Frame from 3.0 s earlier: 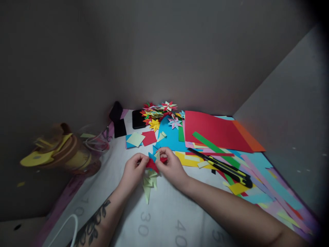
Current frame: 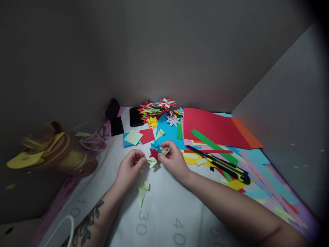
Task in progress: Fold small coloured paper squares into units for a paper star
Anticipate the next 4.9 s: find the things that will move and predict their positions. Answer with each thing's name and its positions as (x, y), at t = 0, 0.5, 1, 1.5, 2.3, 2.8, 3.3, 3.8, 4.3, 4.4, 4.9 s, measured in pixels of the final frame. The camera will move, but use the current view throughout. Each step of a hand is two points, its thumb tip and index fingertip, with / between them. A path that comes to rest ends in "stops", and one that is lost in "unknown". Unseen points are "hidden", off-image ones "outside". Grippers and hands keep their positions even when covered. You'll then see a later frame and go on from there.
right hand: (161, 154)/(161, 146) (160, 154)/(161, 147) (154, 159)/(156, 151) (154, 159)/(156, 151) (154, 158)/(155, 152) (155, 158)/(156, 153) stops

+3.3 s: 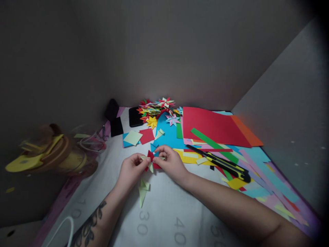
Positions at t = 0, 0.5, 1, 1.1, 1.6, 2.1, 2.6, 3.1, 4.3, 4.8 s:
left hand: (151, 159)/(148, 163) (149, 160)/(147, 155) (145, 161)/(149, 161) (145, 161)/(149, 161) (145, 161)/(149, 159) (145, 159)/(145, 161) (148, 160)/(150, 157) (147, 160)/(148, 160) (146, 158)/(146, 164) (149, 159)/(145, 154)

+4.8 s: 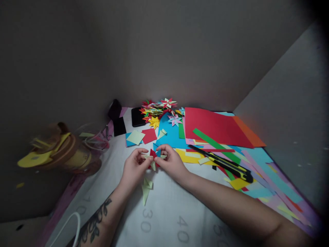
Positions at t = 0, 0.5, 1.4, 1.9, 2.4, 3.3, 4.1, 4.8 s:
red, blue and green paper star assembly: (156, 156) (162, 156) (169, 145) (175, 138) (172, 141) (166, 147) stops
pale green folded paper unit: (152, 163) (158, 157) (165, 144) (172, 136) (168, 140) (162, 144) stops
pale green folded paper unit: (147, 190) (147, 190) (153, 176) (156, 179) stops
blue folded paper unit: (156, 146) (156, 146) (156, 146) (161, 141) (159, 146) (159, 148) stops
left hand: (152, 157)/(148, 153) (151, 164)/(151, 167) (154, 166)/(155, 169) (163, 144)/(156, 141) (158, 144)/(155, 149) (163, 147)/(157, 148) (161, 146)/(154, 144) (158, 148)/(160, 148)
right hand: (156, 158)/(157, 151) (162, 152)/(165, 145) (170, 141)/(175, 136) (178, 134)/(181, 131) (173, 138)/(176, 134) (166, 144)/(169, 140) (164, 148)/(166, 140) (164, 148)/(166, 141)

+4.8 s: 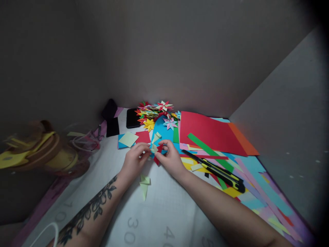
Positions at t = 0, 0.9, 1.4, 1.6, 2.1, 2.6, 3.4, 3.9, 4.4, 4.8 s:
pale green folded paper unit: (144, 185) (144, 185) (144, 185) (144, 185) (144, 185) (144, 185) (144, 185) (144, 185) (144, 185) (143, 199)
left hand: (149, 152)/(151, 152) (147, 153)/(153, 153) (146, 154)/(149, 157) (147, 153)/(148, 154) (149, 150)/(152, 148) (152, 151)/(152, 155) (152, 151)/(146, 149) (146, 167)/(144, 165) (145, 180)/(144, 184) (144, 191)/(143, 191)

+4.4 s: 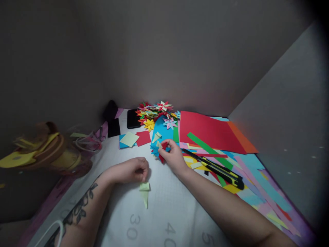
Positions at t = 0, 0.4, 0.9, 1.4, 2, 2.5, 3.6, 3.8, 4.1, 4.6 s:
pale green folded paper unit: (145, 192) (144, 196) (152, 156) stops
left hand: (146, 178)/(145, 182) (145, 189)/(144, 189) (150, 153)/(149, 153) (150, 151)/(146, 152) (150, 151)/(146, 151) (149, 149)/(145, 149) (149, 153)/(151, 153) (147, 153)/(150, 154) (149, 153)/(151, 152) (147, 153)/(151, 156)
right hand: (159, 148)/(162, 145) (159, 147)/(162, 145) (159, 148)/(162, 145) (160, 148)/(162, 145) (160, 148)/(162, 145) (156, 152)/(158, 149) stops

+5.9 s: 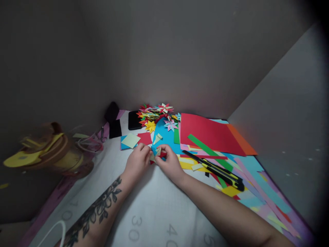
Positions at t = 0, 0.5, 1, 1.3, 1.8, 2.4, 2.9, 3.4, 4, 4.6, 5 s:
red, blue and green paper star assembly: (158, 154) (157, 156) (158, 157) (154, 161) (156, 183) (162, 152) (160, 151) (160, 152) (158, 156) (157, 156) (156, 157)
pale green folded paper unit: (154, 158) (154, 159) (155, 160) (151, 163) (154, 187) (158, 150) hidden hidden hidden hidden hidden
blue folded paper unit: (155, 150) (155, 150) (156, 150) (153, 154) (152, 175) (162, 143) hidden hidden hidden hidden hidden
pale green folded paper unit: (158, 139) (158, 139) (158, 139) (158, 139) (160, 133) (138, 140) (153, 153) (153, 154) (152, 156) stops
left hand: (151, 152)/(152, 154) (150, 149)/(146, 156) (154, 152)/(149, 150) (148, 147)/(147, 145) (163, 137)/(158, 132) (140, 133)/(137, 135) (152, 152)/(150, 153) (153, 155)/(149, 155) stops
right hand: (157, 156)/(157, 149) (156, 155)/(157, 149) (156, 154)/(159, 147) (155, 159)/(156, 152) (157, 185)/(150, 171) (162, 147)/(165, 141) (160, 151)/(165, 145) (160, 151)/(165, 146) (156, 155)/(160, 150) stops

